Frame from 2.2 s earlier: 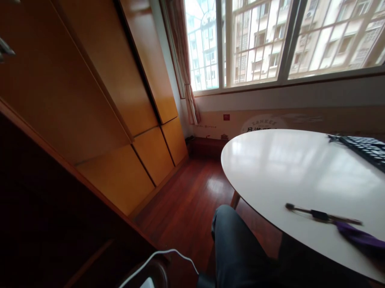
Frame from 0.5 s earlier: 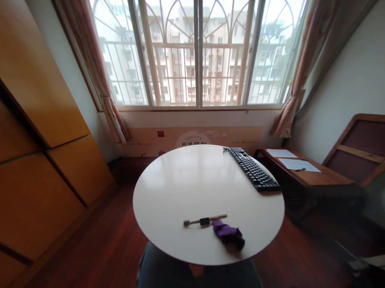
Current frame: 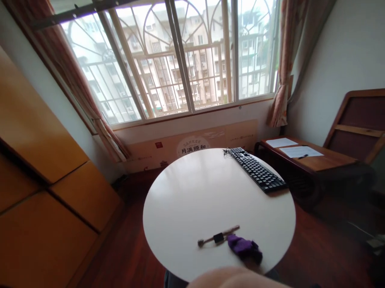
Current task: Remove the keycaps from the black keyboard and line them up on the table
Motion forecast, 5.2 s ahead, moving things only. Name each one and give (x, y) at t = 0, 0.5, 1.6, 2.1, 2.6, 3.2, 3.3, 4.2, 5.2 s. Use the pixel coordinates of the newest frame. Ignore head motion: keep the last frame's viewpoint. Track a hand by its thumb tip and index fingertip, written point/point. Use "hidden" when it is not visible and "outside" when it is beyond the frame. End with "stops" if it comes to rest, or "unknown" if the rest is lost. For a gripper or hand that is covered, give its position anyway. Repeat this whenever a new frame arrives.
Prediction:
black keyboard: (256, 169) (256, 169) (223, 167) (183, 176) (175, 177) (203, 180) (211, 183) (226, 195) (224, 194)
purple cloth: (244, 248) (244, 248) (244, 248) (244, 248) (244, 248) (247, 248) (238, 243) (184, 207) (221, 182)
bundled black keyboard cable: (226, 152) (226, 152) (226, 152) (192, 158) (177, 159) (204, 159) (212, 160) (236, 165) (236, 165)

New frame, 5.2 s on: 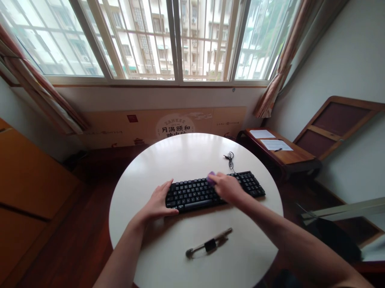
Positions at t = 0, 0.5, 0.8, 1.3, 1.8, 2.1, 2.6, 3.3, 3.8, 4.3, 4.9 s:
purple cloth: (212, 178) (229, 187) (227, 181) (223, 186) (229, 204) (213, 217) stops
small cleaning brush: (209, 242) (209, 242) (209, 242) (209, 242) (209, 242) (209, 242) (206, 245) (212, 243) (218, 235) (180, 185) (267, 173)
left hand: (176, 211)/(174, 180) (177, 210)/(173, 179) (177, 211)/(172, 179) (175, 213)/(172, 181) (179, 207)/(173, 184) (197, 252)/(199, 240) (195, 254)/(198, 248) (198, 259)/(200, 254) (197, 261)/(199, 255) (175, 199)/(164, 186) (179, 193)/(171, 178)
right hand: (216, 184)/(210, 180) (237, 190)/(228, 185) (233, 186)/(226, 179) (230, 193)/(221, 189) (241, 207)/(228, 202) (220, 235)/(212, 234) (216, 250)/(208, 243) (220, 241)/(215, 242) (225, 232)/(225, 237) (184, 186)/(179, 188) (269, 174)/(264, 173)

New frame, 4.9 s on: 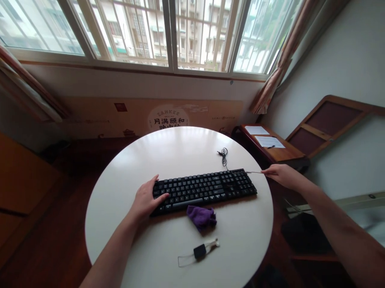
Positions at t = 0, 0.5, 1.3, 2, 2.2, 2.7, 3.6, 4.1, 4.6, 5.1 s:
small cleaning brush: (260, 172) (227, 178) (237, 177) (262, 179) (237, 171) (173, 183) (158, 190) (174, 194) (199, 200) (193, 204)
left hand: (166, 192)/(159, 175) (167, 191)/(159, 176) (166, 191)/(159, 176) (164, 190)/(159, 177) (158, 190)/(153, 176) (158, 197)/(150, 177) (132, 183)/(137, 177) (137, 183)/(140, 177) (157, 188)/(160, 182) (160, 189)/(164, 182)
right hand: (262, 173)/(257, 172) (229, 182)/(223, 176) (242, 182)/(237, 177) (261, 180)/(256, 176) (242, 177)/(236, 172) (186, 182)/(174, 181) (169, 192)/(159, 192) (186, 191)/(176, 191) (213, 197)/(202, 195) (204, 210)/(192, 203)

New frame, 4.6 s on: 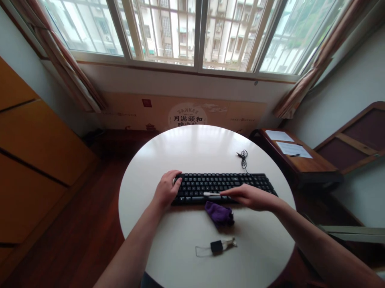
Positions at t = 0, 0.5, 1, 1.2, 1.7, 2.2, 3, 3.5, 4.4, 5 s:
purple cloth: (219, 214) (219, 214) (219, 214) (219, 214) (219, 214) (219, 214) (219, 214) (224, 217) (222, 219) (215, 230)
small cleaning brush: (220, 194) (214, 197) (280, 190) (230, 187) (219, 195) (258, 199) (251, 228) (228, 239) (222, 241) (222, 241)
black wire keycap puller: (217, 247) (217, 247) (217, 247) (217, 247) (217, 247) (217, 247) (217, 247) (217, 247) (259, 230) (230, 173)
left hand: (180, 178)/(182, 173) (182, 179)/(185, 173) (179, 177)/(184, 173) (179, 177)/(183, 173) (178, 177)/(182, 172) (178, 177)/(182, 172) (205, 205)/(210, 200) (222, 225)/(227, 215) (225, 231)/(229, 217) (214, 224)/(218, 210)
right hand: (233, 195)/(221, 191) (224, 206)/(212, 197) (275, 191)/(270, 183) (243, 195)/(236, 184) (233, 206)/(225, 193) (270, 215)/(263, 202) (266, 233)/(261, 232) (235, 234)/(229, 232) (264, 237)/(256, 236) (226, 178)/(224, 179)

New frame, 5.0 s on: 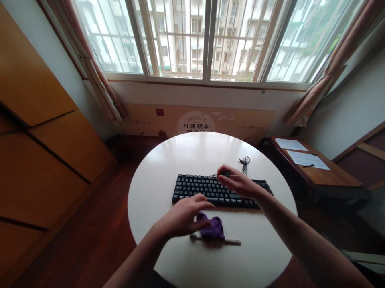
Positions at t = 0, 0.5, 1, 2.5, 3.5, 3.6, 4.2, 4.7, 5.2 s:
black keyboard: (221, 191) (221, 191) (221, 191) (221, 191) (217, 197) (215, 201) (215, 210) stops
black wire keycap puller: (224, 174) (184, 169) (183, 168) (189, 166) (213, 183) (212, 188) (213, 194) (246, 167) (245, 172)
black keycap: hidden hidden hidden (180, 169) (170, 163) (172, 164) (171, 164) (171, 159) (171, 159)
bundled black keyboard cable: (244, 163) (244, 163) (244, 163) (244, 163) (244, 163) (244, 163) (244, 163) (244, 163) (243, 180)
left hand: (206, 219)/(211, 207) (176, 177)/(178, 174) (176, 175)/(179, 176) (180, 171)/(182, 169) (171, 164)/(172, 163) (171, 165)/(172, 163) (171, 165)/(172, 163) (171, 160)/(171, 159) (172, 161)/(173, 158)
right hand: (218, 178)/(218, 179) (182, 165)/(183, 168) (179, 165)/(181, 168) (182, 165)/(184, 167) (208, 183)/(208, 183) (207, 186)/(207, 185) (208, 193)/(207, 193) (241, 169)/(240, 168) (241, 174)/(241, 171)

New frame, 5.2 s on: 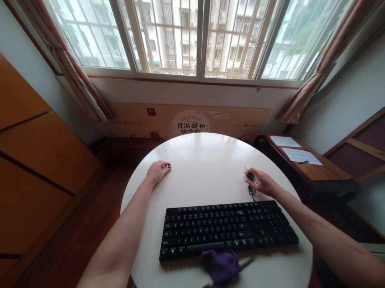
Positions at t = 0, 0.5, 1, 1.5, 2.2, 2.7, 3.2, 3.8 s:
black wire keycap puller: (251, 177) (271, 190) (280, 201) (212, 208) (185, 201) (193, 195) (194, 198) (215, 194)
black keycap: hidden hidden hidden hidden hidden (183, 202) (185, 199) (175, 164)
bundled black keyboard cable: (252, 189) (262, 201) (265, 201) (279, 206) stops
left hand: (170, 169)/(170, 166) (181, 190)/(183, 181) (194, 209)/(197, 205) (175, 195)/(179, 196) (176, 205)/(180, 207) (177, 205)/(182, 205) (184, 201)/(188, 198) (174, 165)/(178, 164)
right hand: (247, 180)/(247, 176) (267, 192)/(265, 189) (273, 201)/(272, 201) (204, 214)/(203, 214) (180, 204)/(182, 205) (189, 193)/(190, 198) (188, 202)/(192, 200) (209, 195)/(210, 196)

